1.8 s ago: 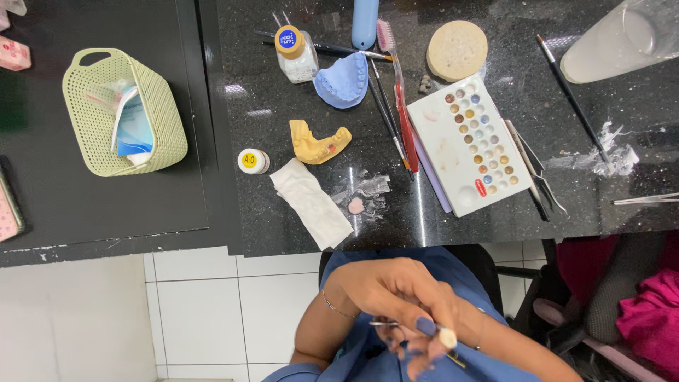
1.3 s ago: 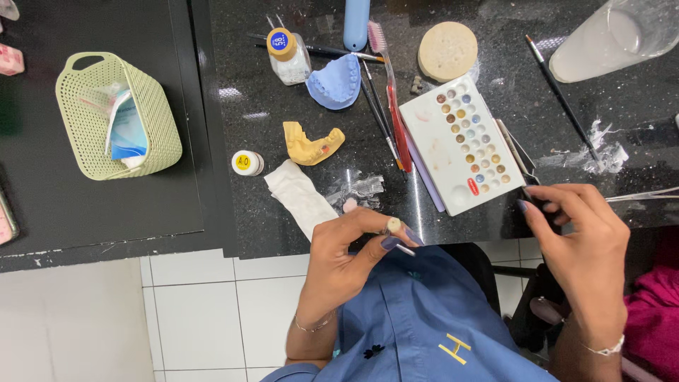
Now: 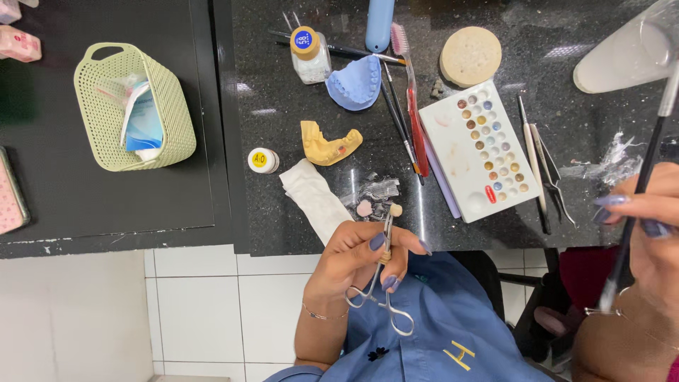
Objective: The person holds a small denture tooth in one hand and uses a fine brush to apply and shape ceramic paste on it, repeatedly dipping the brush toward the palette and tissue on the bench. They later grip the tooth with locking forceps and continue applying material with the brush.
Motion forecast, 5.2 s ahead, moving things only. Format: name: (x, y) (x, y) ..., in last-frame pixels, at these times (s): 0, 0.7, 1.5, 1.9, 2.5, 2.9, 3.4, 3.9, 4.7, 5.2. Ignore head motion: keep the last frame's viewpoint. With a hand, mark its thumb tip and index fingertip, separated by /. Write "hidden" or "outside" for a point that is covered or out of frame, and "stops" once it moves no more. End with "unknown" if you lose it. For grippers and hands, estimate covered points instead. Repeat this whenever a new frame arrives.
metal locking forceps with denture tooth: (382, 274) (362, 278) (384, 270) (354, 240) (322, 220) (326, 225) (329, 224) (331, 234) (335, 244) (338, 249)
fine black-handled brush: (640, 191) (625, 206) (569, 234) (578, 228) outside (640, 178) (592, 226) (476, 199) (475, 195) (473, 191)
left hand: (379, 238)/(415, 246) (366, 241)/(365, 272) (384, 223)/(376, 240) (339, 204)/(340, 218) (305, 189)/(303, 197) (300, 188)/(313, 202) (306, 198)/(324, 188) (307, 212)/(317, 214) (315, 215)/(324, 218) (316, 218)/(328, 219)
right hand: (627, 214)/(616, 208) (673, 285)/(617, 240) (573, 240)/(560, 223) (550, 208)/(553, 199) outside (620, 162)/(608, 154) (533, 178)/(529, 169) (419, 201)/(410, 203) stops

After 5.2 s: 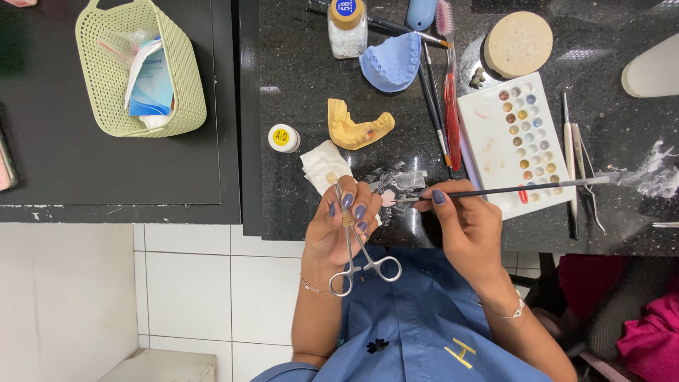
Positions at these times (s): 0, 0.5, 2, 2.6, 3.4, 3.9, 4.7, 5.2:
metal locking forceps with denture tooth: (353, 240) (346, 234) (321, 237) (318, 242) (324, 238) (325, 240) (328, 242) (365, 285)
fine black-handled brush: (502, 190) hidden (462, 269) (470, 266) (480, 261) (507, 212) (503, 207) (516, 206)
left hand: (334, 205)/(344, 207) (325, 191)/(334, 192) (300, 195)/(310, 199) (300, 201)/(307, 203) (306, 199)/(317, 197) (309, 202)/(318, 201) (311, 204)/(320, 204) (353, 238)/(356, 233)

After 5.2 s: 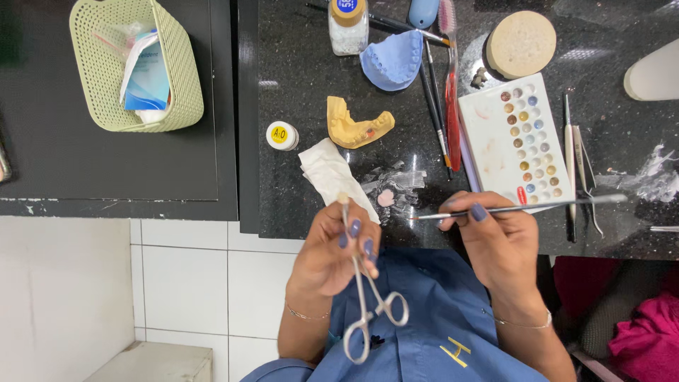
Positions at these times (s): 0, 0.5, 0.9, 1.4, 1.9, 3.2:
metal locking forceps with denture tooth: (363, 284) (446, 330) (453, 326) (478, 317) (481, 313) (387, 279)
fine black-handled brush: (515, 208) (594, 318) (596, 320) (593, 322) (588, 318) (500, 237)
left hand: (351, 237)/(354, 232) (440, 319)/(439, 308) (453, 314)/(449, 304) (485, 315)/(482, 291) (489, 316)/(484, 296) (378, 261)/(381, 246)
right hand: (475, 211)/(457, 210) (549, 294)/(572, 284) (564, 311)/(574, 295) (558, 302)/(570, 287) (543, 293)/(552, 277) (457, 212)/(448, 194)

